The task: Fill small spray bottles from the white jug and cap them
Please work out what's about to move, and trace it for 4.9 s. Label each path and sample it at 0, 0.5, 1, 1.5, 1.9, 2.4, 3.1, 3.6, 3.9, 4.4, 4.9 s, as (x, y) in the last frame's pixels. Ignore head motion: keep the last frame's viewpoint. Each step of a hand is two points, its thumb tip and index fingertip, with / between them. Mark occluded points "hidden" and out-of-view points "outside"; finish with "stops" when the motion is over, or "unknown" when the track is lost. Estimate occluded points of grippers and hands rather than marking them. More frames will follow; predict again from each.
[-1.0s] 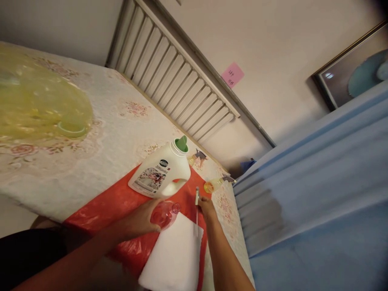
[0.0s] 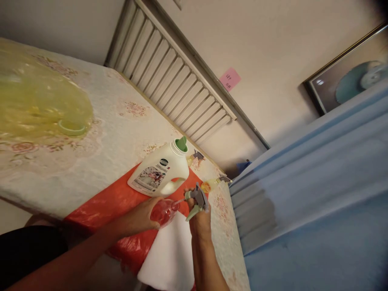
gray and green trigger spray head: (198, 200) (183, 207) (180, 203) stops
right hand: (188, 197)/(190, 190) (176, 208)/(176, 200) (174, 205)/(177, 204) (175, 208)/(175, 199) (172, 208)/(177, 198) (170, 208)/(177, 202) (175, 207)/(176, 201) (174, 207)/(176, 201) (171, 206)/(177, 202) stops

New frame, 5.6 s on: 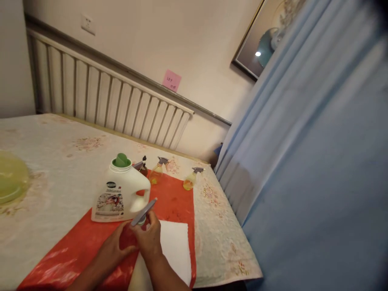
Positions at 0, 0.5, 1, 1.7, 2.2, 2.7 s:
pink translucent spray bottle: (129, 238) (127, 238) (131, 236) (129, 237) (135, 234) (141, 231)
gray and green trigger spray head: (142, 214) (142, 214) (135, 213) (131, 215) (135, 212) (139, 209)
left hand: (134, 242)/(131, 222) (135, 241)/(127, 223) (133, 240)/(123, 223) (132, 239)/(122, 226) unknown
right hand: (134, 225)/(138, 217) (135, 227)/(140, 215) (181, 229)/(176, 225) (182, 230)/(178, 228) stops

